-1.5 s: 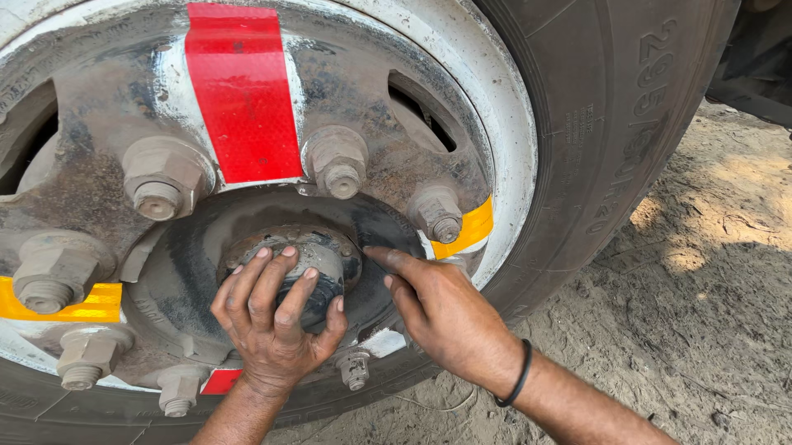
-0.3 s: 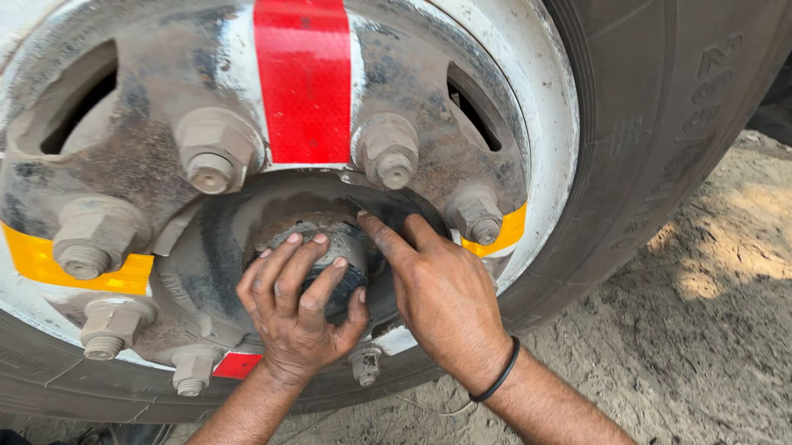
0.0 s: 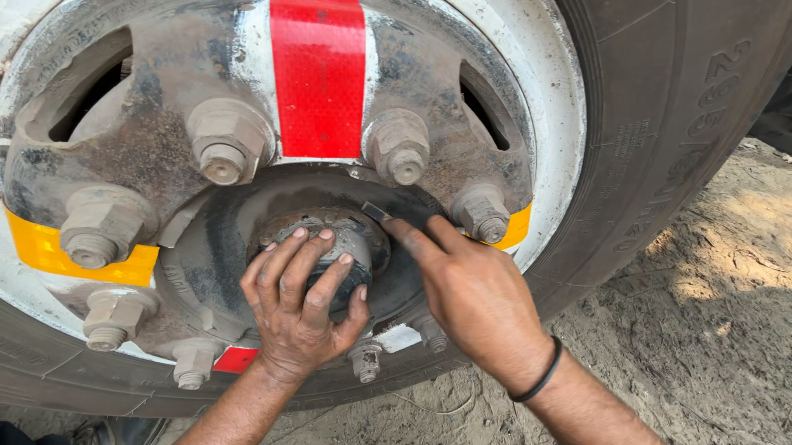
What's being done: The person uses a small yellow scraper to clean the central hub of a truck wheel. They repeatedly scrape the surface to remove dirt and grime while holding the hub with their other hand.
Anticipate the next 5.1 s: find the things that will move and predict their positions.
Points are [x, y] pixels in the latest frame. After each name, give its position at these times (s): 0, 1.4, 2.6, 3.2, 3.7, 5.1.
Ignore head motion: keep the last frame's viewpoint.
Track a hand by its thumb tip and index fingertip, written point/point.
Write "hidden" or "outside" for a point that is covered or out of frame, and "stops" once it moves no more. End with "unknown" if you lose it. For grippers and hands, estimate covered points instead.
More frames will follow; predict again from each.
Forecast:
small yellow scraper with metal blade: [379, 215] [385, 281] [403, 272] [394, 256] [382, 260] [361, 238]
left hand: [359, 285]/[348, 263] [368, 296]/[348, 261] [355, 277]/[347, 261] [356, 273]/[349, 259] [357, 272]/[351, 258] [302, 278]/[284, 268]
right hand: [423, 262]/[391, 216] [412, 321]/[392, 283] [424, 296]/[426, 275] [408, 273]/[406, 266] [390, 274]/[382, 281] [375, 252]/[376, 233]

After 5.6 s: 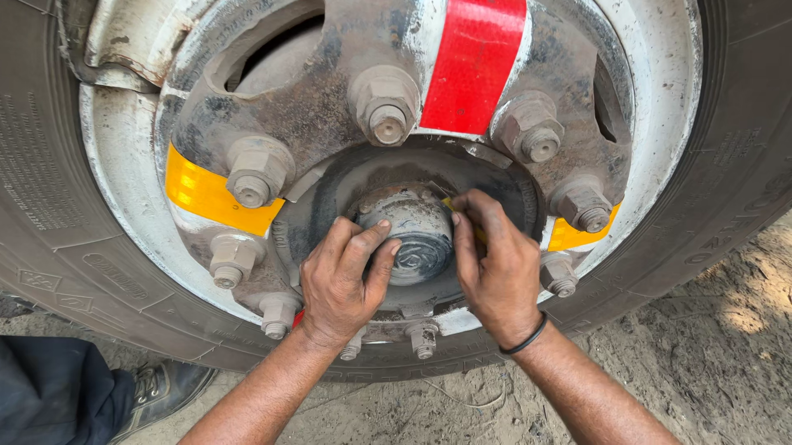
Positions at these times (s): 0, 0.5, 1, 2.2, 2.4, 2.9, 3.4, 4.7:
small yellow scraper with metal blade: [449, 203] [441, 195] [421, 203] [386, 208] [392, 208] [427, 208] [440, 207] [403, 203]
left hand: [399, 243]/[387, 227] [399, 243]/[375, 235] [401, 245]/[369, 235] [396, 256]/[360, 253] [395, 259]/[360, 253] [393, 259]/[362, 252] [395, 258]/[362, 252] [386, 264]/[362, 254]
right hand: [461, 219]/[469, 197] [456, 216]/[459, 195] [438, 221]/[436, 196] [427, 227]/[402, 204] [423, 224]/[406, 208] [456, 229]/[437, 205] [465, 236]/[450, 209] [430, 221]/[412, 201]

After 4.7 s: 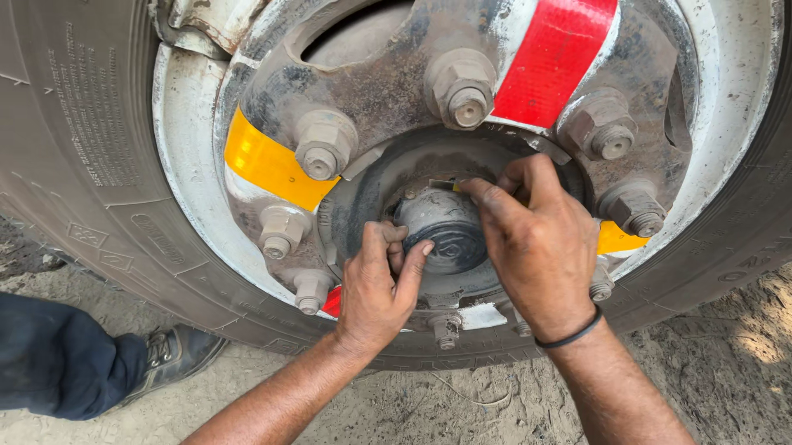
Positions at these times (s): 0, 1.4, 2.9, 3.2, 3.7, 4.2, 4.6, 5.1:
small yellow scraper with metal blade: [455, 187] [393, 228] [388, 215] [389, 222] [391, 233] [392, 243] [392, 245] [387, 255]
left hand: [425, 247]/[403, 235] [396, 259]/[398, 268] [381, 228]/[376, 228] [384, 231]/[380, 229] [404, 238]/[403, 241] [390, 258]/[388, 263] [392, 256]/[400, 267] [386, 263]/[398, 272]
right hand: [480, 207]/[465, 186] [410, 286]/[398, 240] [464, 203]/[462, 199] [463, 205]/[460, 200] [460, 204]/[462, 197] [458, 205]/[458, 199] [454, 205]/[453, 195] [453, 206]/[451, 197]

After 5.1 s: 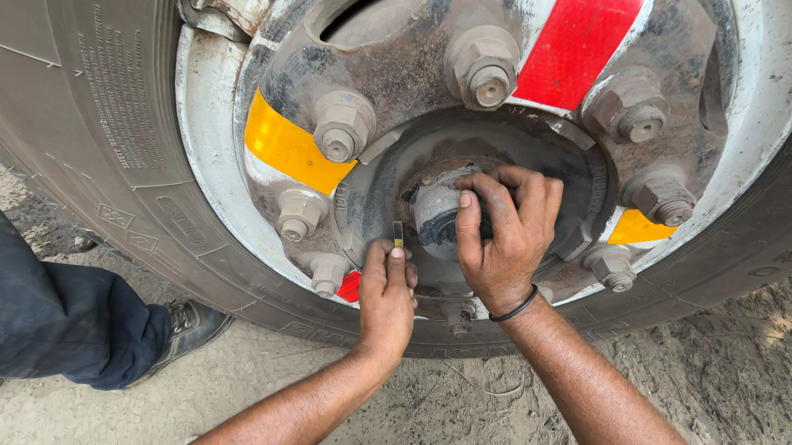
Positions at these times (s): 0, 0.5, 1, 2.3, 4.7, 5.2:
small yellow scraper with metal blade: [398, 241] [394, 240] [398, 222] [411, 255] hidden hidden
left hand: [397, 249]/[409, 259] [392, 247]/[400, 254] [395, 235]/[401, 244] [410, 254]/[421, 263] unknown

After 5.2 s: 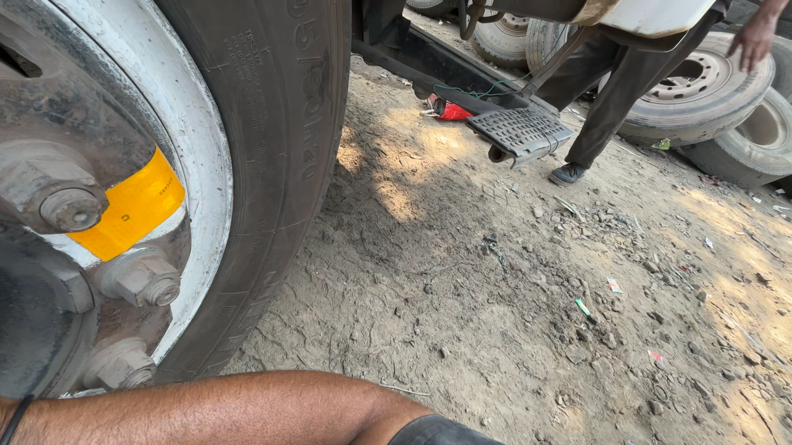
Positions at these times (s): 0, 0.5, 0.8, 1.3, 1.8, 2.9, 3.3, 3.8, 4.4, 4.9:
small yellow scraper with metal blade: hidden hidden outside hidden hidden [38, 409] [23, 426] [12, 444] outside hidden

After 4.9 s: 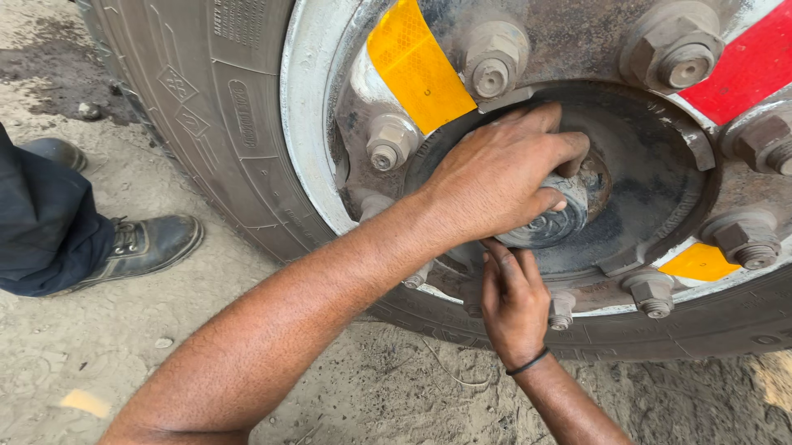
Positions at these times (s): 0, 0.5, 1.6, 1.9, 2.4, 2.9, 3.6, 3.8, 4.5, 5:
small yellow scraper with metal blade: hidden hidden [551, 260] [614, 248] [613, 236] [629, 178] [664, 189] [626, 142] [603, 139] [612, 144]
left hand: [559, 206]/[571, 161] [561, 208]/[561, 175] [579, 203]/[579, 172] [587, 202]/[583, 176] [569, 223]/[583, 170] [566, 229]/[556, 175] [569, 229]/[560, 177] [568, 225]/[564, 170] [563, 212]/[564, 173] [566, 198]/[553, 180]
right hand: [485, 258]/[485, 238] [468, 249]/[469, 233] [548, 271]/[551, 250] [606, 263]/[612, 242] [607, 247]/[623, 224] [635, 218]/[648, 189] [668, 216]/[682, 178] [641, 192]/[651, 152] [640, 176]/[632, 138] [647, 171]/[637, 144]

